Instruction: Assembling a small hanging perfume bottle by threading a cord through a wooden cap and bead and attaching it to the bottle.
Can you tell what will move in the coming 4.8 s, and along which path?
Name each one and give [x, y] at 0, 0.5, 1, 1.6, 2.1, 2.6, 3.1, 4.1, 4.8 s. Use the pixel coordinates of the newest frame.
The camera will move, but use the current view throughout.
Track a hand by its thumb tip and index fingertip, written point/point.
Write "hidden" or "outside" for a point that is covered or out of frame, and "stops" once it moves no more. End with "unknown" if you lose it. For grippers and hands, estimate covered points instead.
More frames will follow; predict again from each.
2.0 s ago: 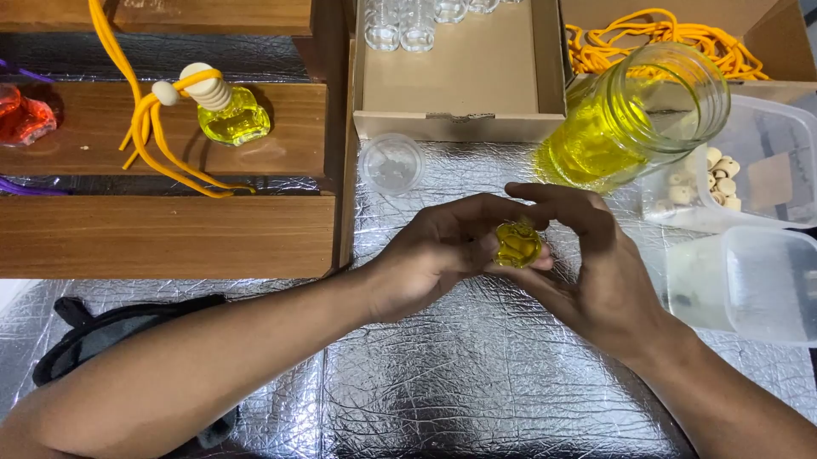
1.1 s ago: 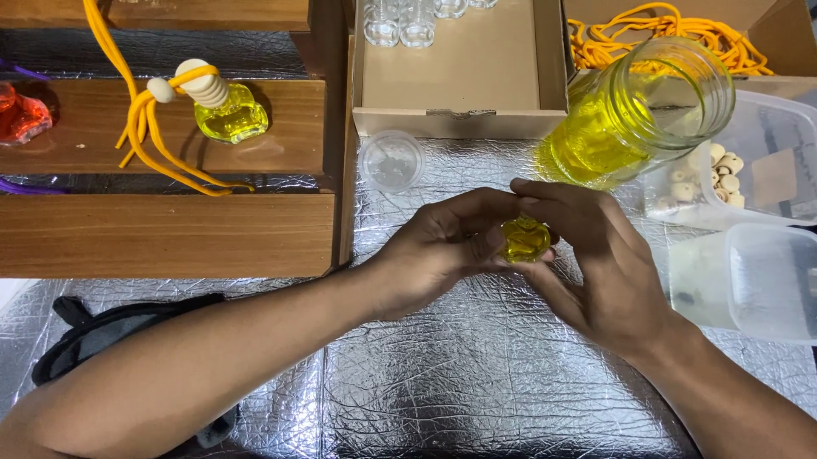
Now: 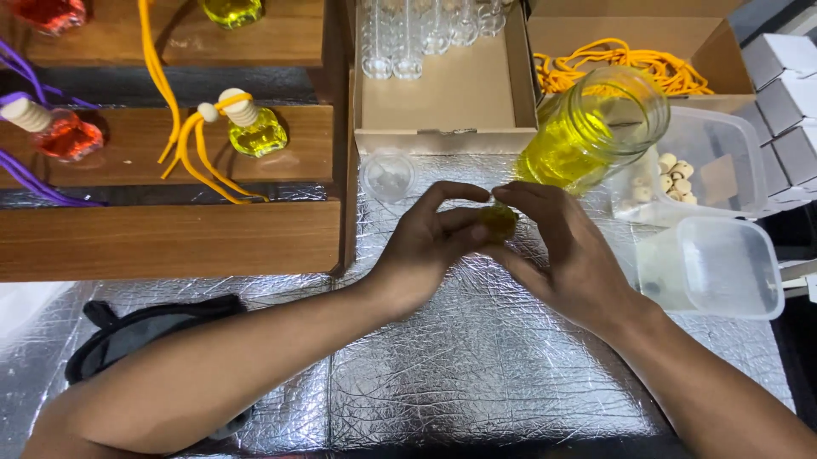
small glass bottle of yellow perfume: [498, 223] [523, 207] [514, 210] [506, 214] [519, 220] [574, 207] [542, 216] [499, 233] [474, 242]
dark grey and green cloth: [160, 344] [160, 344] [160, 344] [183, 371] [423, 362] [475, 279] [480, 269] [472, 272] [476, 275]
left hand: [488, 231]/[487, 200] [476, 210]/[480, 221] [537, 426]/[529, 450] [211, 406]/[198, 388] [472, 379]/[429, 365] [512, 284]/[496, 269] [459, 255]/[444, 259] [420, 243]/[448, 223] [448, 249]/[455, 237]
right hand: [488, 255]/[502, 194] [517, 231]/[548, 172] [510, 228]/[522, 186] [501, 232]/[514, 197] [516, 231]/[519, 199] [557, 211]/[563, 173] [530, 215]/[511, 195] [493, 248]/[505, 219] [485, 269]/[481, 222]

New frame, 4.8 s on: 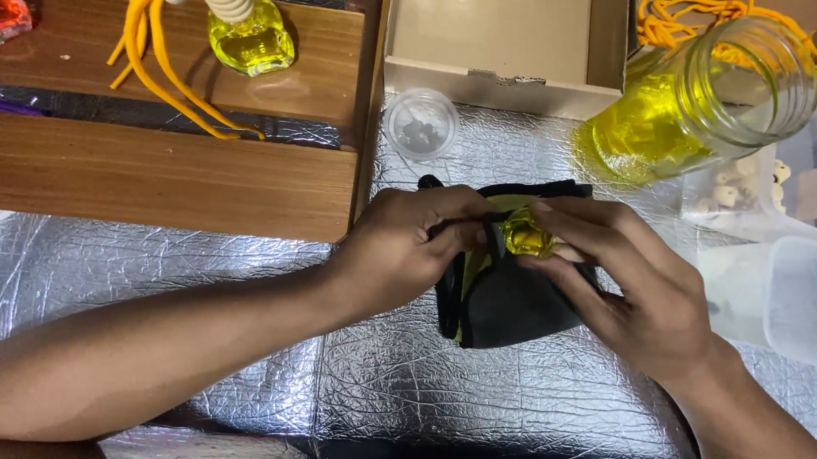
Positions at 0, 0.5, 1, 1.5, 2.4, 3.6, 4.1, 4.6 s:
small glass bottle of yellow perfume: [527, 235] [520, 249] [509, 246] [536, 234] [517, 234] [518, 229] [518, 242] [517, 242]
left hand: [487, 235]/[497, 219] [469, 236]/[498, 231] [466, 246]/[469, 237] [478, 231]/[490, 218] [485, 234]/[487, 234] [494, 242]/[525, 204] [491, 244]/[485, 241] [474, 239]/[497, 231]
right hand: [534, 269]/[544, 211] [514, 280]/[543, 239] [532, 254]/[530, 241] [531, 260]/[554, 215] [534, 251]/[544, 210] [523, 263]/[537, 237] [537, 252]/[526, 208] [522, 273]/[533, 212]

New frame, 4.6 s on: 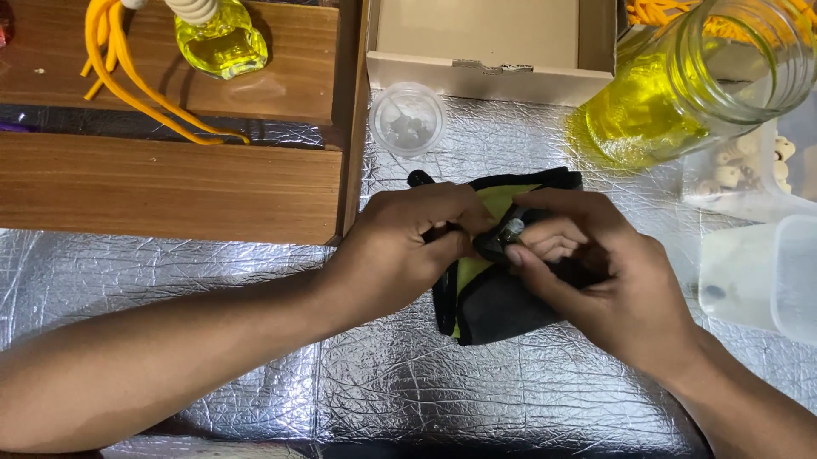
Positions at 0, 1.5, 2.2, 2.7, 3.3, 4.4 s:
small glass bottle of yellow perfume: [509, 235] [512, 242] [509, 243] [508, 255] [495, 257] [513, 251]
dark grey and green cloth: [507, 259] [512, 258] [509, 260] [509, 260] [510, 260] [524, 260]
left hand: [465, 234]/[488, 224] [485, 248]/[500, 216] [485, 248]/[492, 235] [485, 254]/[495, 235] [479, 240]/[491, 226] [504, 259]/[521, 228]
right hand: [516, 267]/[524, 203] [535, 248]/[555, 233] [527, 259]/[524, 232] [528, 271]/[519, 263] [518, 274]/[511, 239] [528, 249]/[546, 252]

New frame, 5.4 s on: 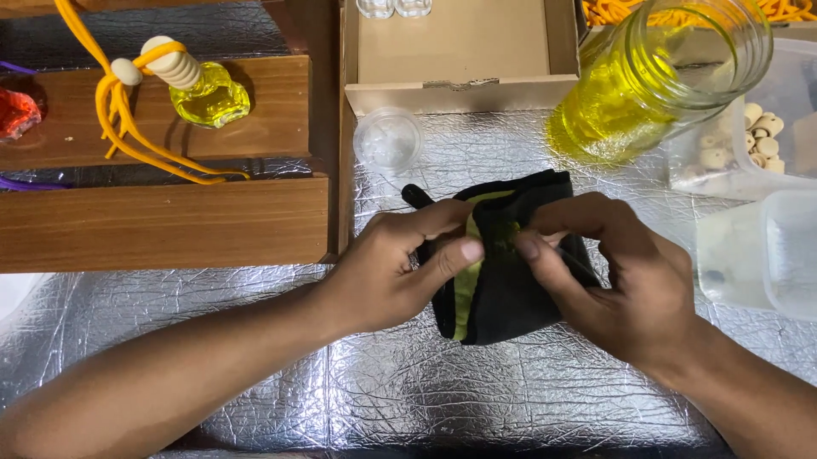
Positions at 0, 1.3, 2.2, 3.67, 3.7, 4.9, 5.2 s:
small glass bottle of yellow perfume: [507, 240] [498, 244] [489, 253] [516, 238] [514, 237] stops
left hand: [475, 250]/[495, 222] [481, 263]/[488, 218] [467, 249]/[489, 222] [488, 281]/[494, 234] [489, 283]/[495, 233] [484, 273]/[488, 240] [487, 273]/[488, 235]
right hand: [533, 242]/[546, 226] [515, 258]/[502, 237] [508, 280]/[505, 243] [529, 236]/[529, 219] [533, 233]/[532, 215] [530, 234]/[563, 200] [527, 224]/[558, 200]

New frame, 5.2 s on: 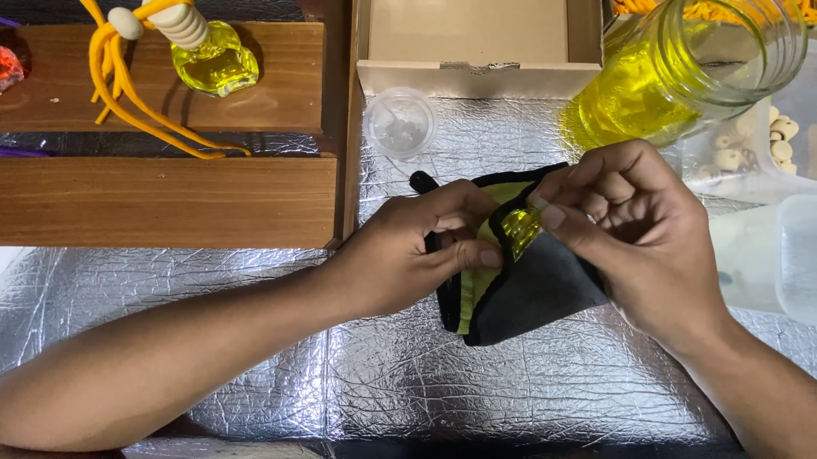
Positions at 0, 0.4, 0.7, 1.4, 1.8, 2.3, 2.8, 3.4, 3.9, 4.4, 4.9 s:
small glass bottle of yellow perfume: [521, 227] [515, 243] [521, 242] [513, 236] [510, 220] [542, 213] [532, 236] [524, 236] [517, 241] [508, 255] [585, 194]
left hand: [496, 266]/[500, 227] [493, 262]/[495, 230] [495, 265]/[497, 237] [487, 245]/[502, 215] [486, 241]/[495, 219] [482, 237]/[501, 210] [502, 261]/[518, 222] [494, 269]/[501, 236] [489, 255]/[512, 210] [474, 240]/[476, 252] [483, 249]/[507, 177]
right hand: [540, 217]/[575, 194] [519, 268]/[516, 264] [531, 267]/[545, 260] [539, 222]/[521, 202] [545, 212]/[530, 199] [582, 188]/[583, 223] [546, 223]/[548, 230] [544, 215]/[557, 240] [541, 231]/[551, 219] [535, 251]/[534, 231] [635, 163]/[607, 172]

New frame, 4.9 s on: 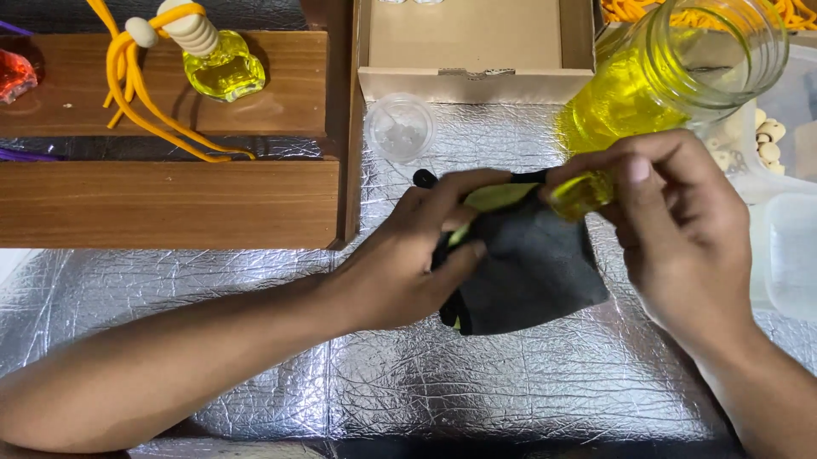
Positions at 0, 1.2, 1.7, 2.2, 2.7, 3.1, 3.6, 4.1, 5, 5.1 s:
small glass bottle of yellow perfume: [581, 194] [546, 188] [525, 211] [539, 217] [552, 246] [541, 225] [534, 209] [530, 223] [535, 234] [535, 236]
dark grey and green cloth: [521, 255] [455, 355] [226, 348] [160, 314] [149, 291] stops
left hand: [483, 248]/[505, 178] [476, 426]/[476, 413] [239, 415]/[271, 385] [161, 401]/[187, 340] [576, 283]/[614, 243] [509, 254]/[535, 189] [509, 226]/[527, 193] [524, 243]/[525, 214] [517, 251]/[528, 232] [520, 251]/[526, 230]
right hand: [628, 163]/[601, 173] [553, 205]/[557, 171] [535, 234]/[525, 203] [544, 246]/[529, 213] [528, 247]/[546, 229] [552, 248]/[541, 219] [539, 236]/[538, 208] [554, 261]/[550, 191] [775, 161]/[742, 163] [776, 176]/[748, 153]

